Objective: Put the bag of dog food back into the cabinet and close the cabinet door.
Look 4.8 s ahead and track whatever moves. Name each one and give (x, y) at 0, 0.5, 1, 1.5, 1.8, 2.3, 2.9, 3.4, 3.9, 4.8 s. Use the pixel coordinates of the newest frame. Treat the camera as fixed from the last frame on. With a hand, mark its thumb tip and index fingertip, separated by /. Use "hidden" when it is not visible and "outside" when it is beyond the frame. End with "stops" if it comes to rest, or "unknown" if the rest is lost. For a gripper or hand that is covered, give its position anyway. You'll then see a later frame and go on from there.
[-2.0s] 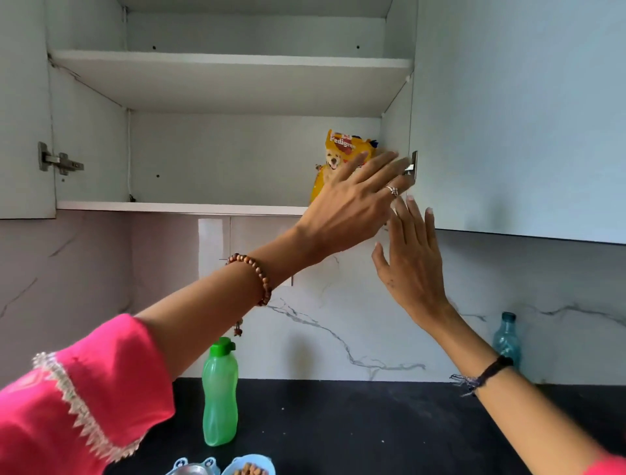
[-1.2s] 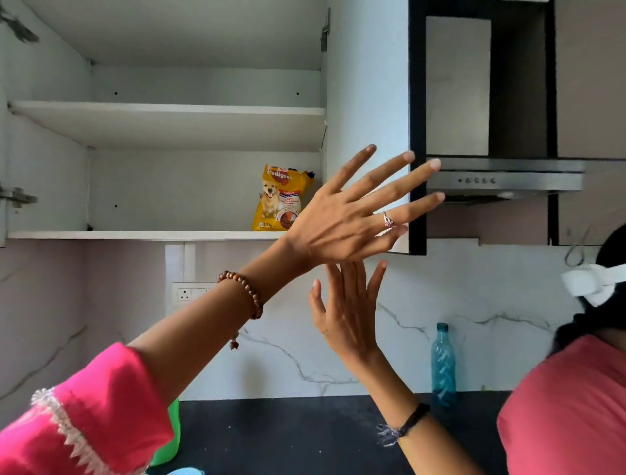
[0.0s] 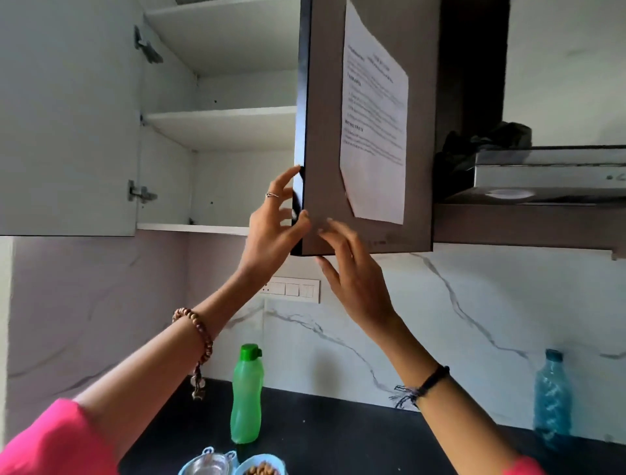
brown cabinet door with instruction sheet: (367, 127) (316, 145) (318, 157) (332, 166) (254, 170) stops
brown cabinet door labeled WS 19: (68, 118) (68, 118) (68, 118) (68, 118) (68, 118) (68, 118) outside outside (76, 142) (158, 182)
left hand: (307, 210)/(299, 163) (252, 226)/(267, 207) (257, 235)/(267, 210) (264, 239)/(272, 215) (251, 237)/(260, 221) (40, 248)/(59, 230) outside (22, 163)/(7, 120) (177, 189)/(170, 148) (244, 240)/(245, 207)
right hand: (319, 252)/(321, 226) (277, 255)/(272, 226) (279, 264)/(277, 233) (275, 255)/(280, 228) (267, 254)/(268, 245) (88, 252)/(79, 247) outside (6, 230)/outside (167, 239)/(168, 226) (256, 252)/(259, 235)

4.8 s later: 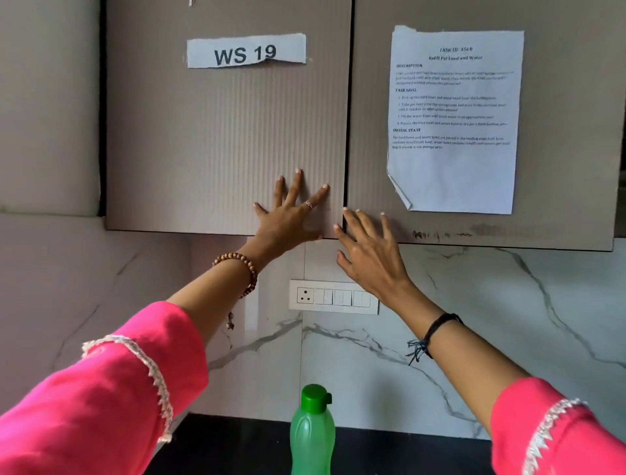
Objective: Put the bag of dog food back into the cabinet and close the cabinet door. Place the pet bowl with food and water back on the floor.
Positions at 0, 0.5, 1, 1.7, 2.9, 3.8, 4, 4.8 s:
brown cabinet door labeled WS 19: (227, 118) (219, 167) (219, 167) hidden hidden hidden hidden hidden
left hand: (322, 236)/(325, 183) (318, 237)/(322, 187) (302, 359)/(311, 336) outside outside outside outside unknown
right hand: (342, 255)/(344, 227) (337, 256)/(337, 220) (344, 344)/(336, 337) outside outside outside outside unknown

